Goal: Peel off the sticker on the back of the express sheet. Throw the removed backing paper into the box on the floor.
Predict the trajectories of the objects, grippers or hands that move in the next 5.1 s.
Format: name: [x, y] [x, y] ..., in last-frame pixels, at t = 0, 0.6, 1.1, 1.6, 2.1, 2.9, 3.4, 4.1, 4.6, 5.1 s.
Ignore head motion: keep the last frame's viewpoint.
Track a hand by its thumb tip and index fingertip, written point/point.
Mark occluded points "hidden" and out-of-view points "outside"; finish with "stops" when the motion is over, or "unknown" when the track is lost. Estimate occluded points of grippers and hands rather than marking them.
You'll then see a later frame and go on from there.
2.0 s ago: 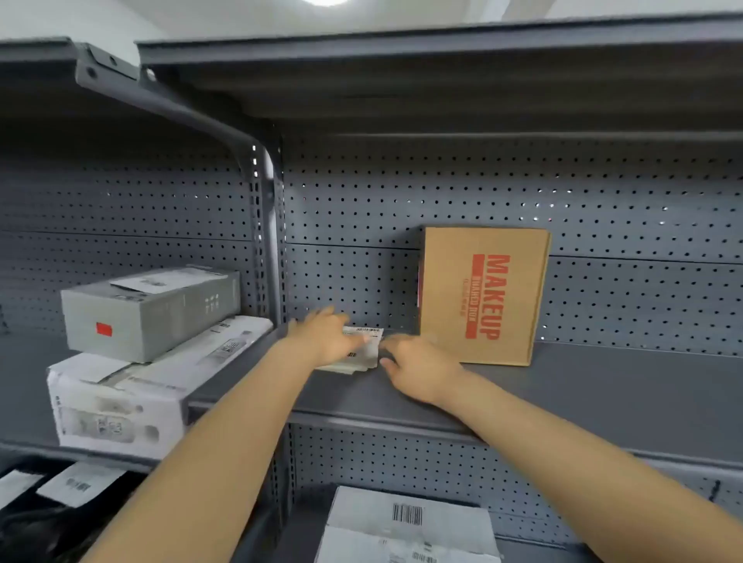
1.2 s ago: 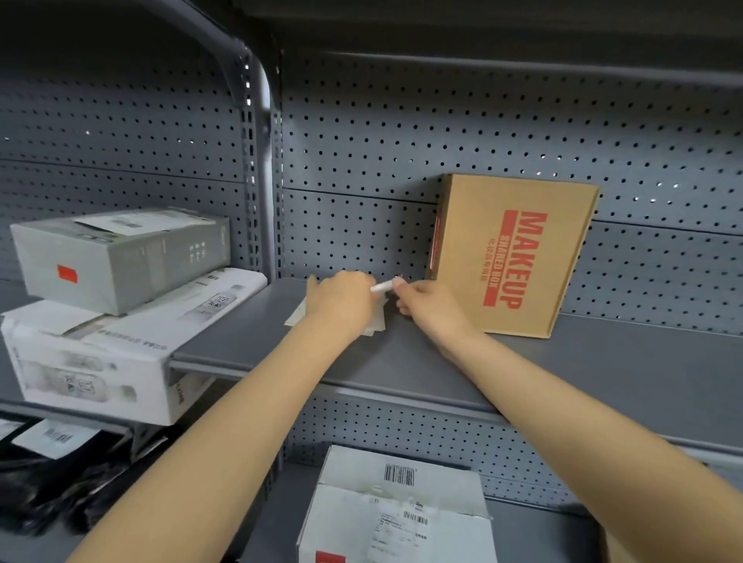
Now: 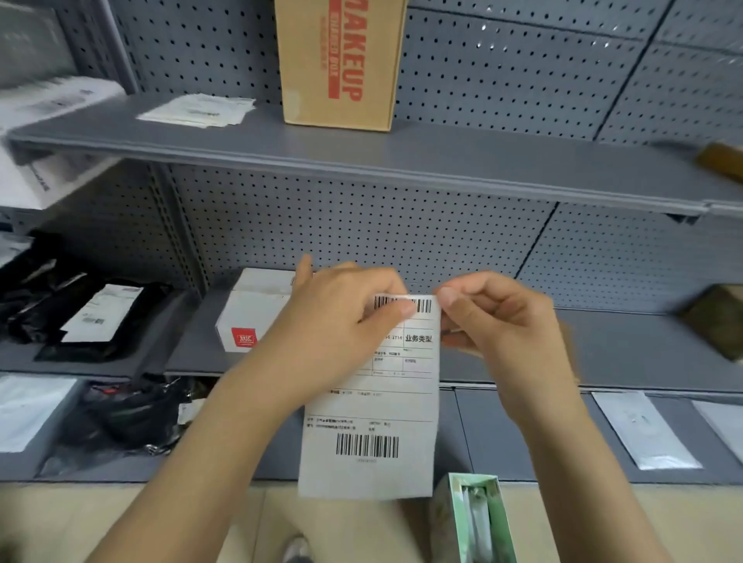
white printed express label: [374, 397] [396, 445] [396, 434] [420, 431] [412, 417] [386, 342] [357, 315] [333, 305] [316, 323] [288, 333]
translucent backing paper: hidden hidden hidden hidden [427, 361] [438, 335] [442, 315] [460, 315] [464, 336] [463, 344]
left hand: [414, 295]/[401, 313] [418, 344]/[419, 313] [434, 359]/[438, 357] [436, 353]/[447, 361] [391, 338]/[405, 349] [343, 323]/[366, 331] [306, 315]/[329, 311] [268, 318]/[283, 309] [243, 328]/[264, 310] [215, 341]/[225, 328]
right hand: [438, 293]/[434, 300] [442, 337]/[438, 354] [438, 344]/[432, 366] [448, 342]/[444, 363] [440, 345]/[432, 366] [481, 335]/[474, 350] [505, 320]/[494, 333] [551, 324]/[539, 334] [577, 330]/[563, 338] [582, 333]/[570, 346]

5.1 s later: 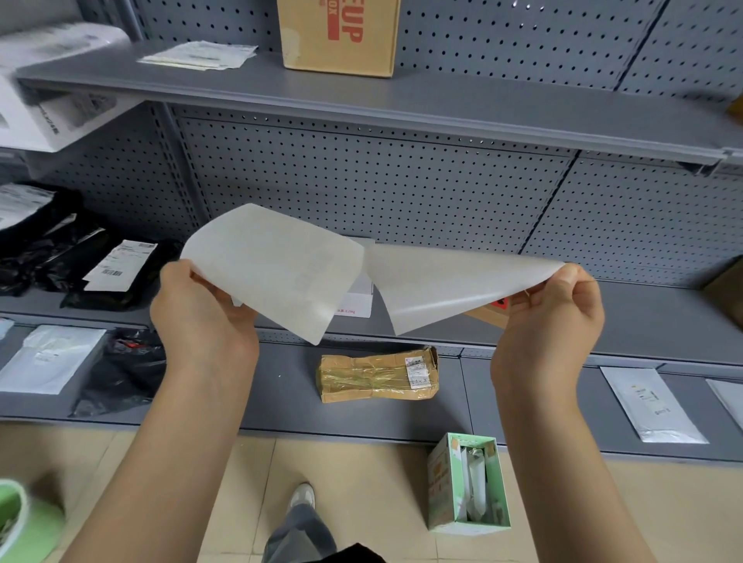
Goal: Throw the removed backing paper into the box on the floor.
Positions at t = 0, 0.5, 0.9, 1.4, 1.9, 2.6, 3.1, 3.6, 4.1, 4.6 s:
white printed express label: [279, 267] [239, 248] [272, 264] [352, 265] [449, 300] [489, 352] [484, 389] [467, 412] [466, 418] [473, 407]
translucent backing paper: [447, 282] [505, 290] [488, 304] [586, 343] [661, 378] [581, 425] [516, 444] [491, 458] [475, 461] [480, 470]
left hand: [207, 268]/[216, 256] [199, 271]/[208, 259] [244, 272]/[242, 275] [327, 277]/[321, 283] [421, 290]/[424, 296] [480, 325]/[482, 330] [472, 367]/[475, 372] [460, 392]/[463, 396] [460, 400]/[464, 404] [465, 391]/[470, 396]
right hand: [566, 271]/[551, 280] [578, 278]/[562, 275] [585, 295]/[566, 292] [654, 349]/[635, 343] [729, 434]/[701, 424] [630, 460]/[610, 450] [553, 460]/[542, 456] [503, 465]/[499, 460] [495, 484]/[487, 482] [498, 436]/[499, 430]

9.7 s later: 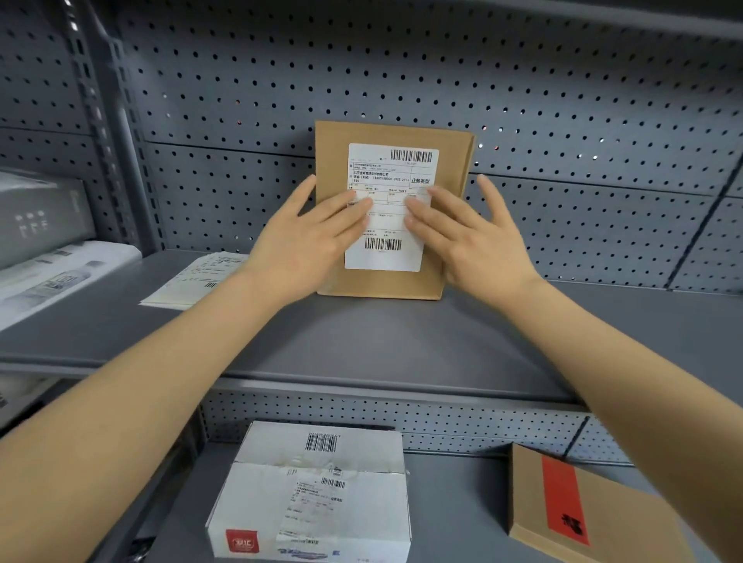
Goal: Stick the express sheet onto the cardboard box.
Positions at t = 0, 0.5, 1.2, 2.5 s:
left hand: [318, 242]/[351, 216] [319, 221]/[343, 190] [337, 206]/[354, 165] [301, 288]/[334, 269]
right hand: [453, 242]/[424, 222] [476, 244]/[439, 206] [451, 212]/[420, 173] [472, 291]/[441, 273]

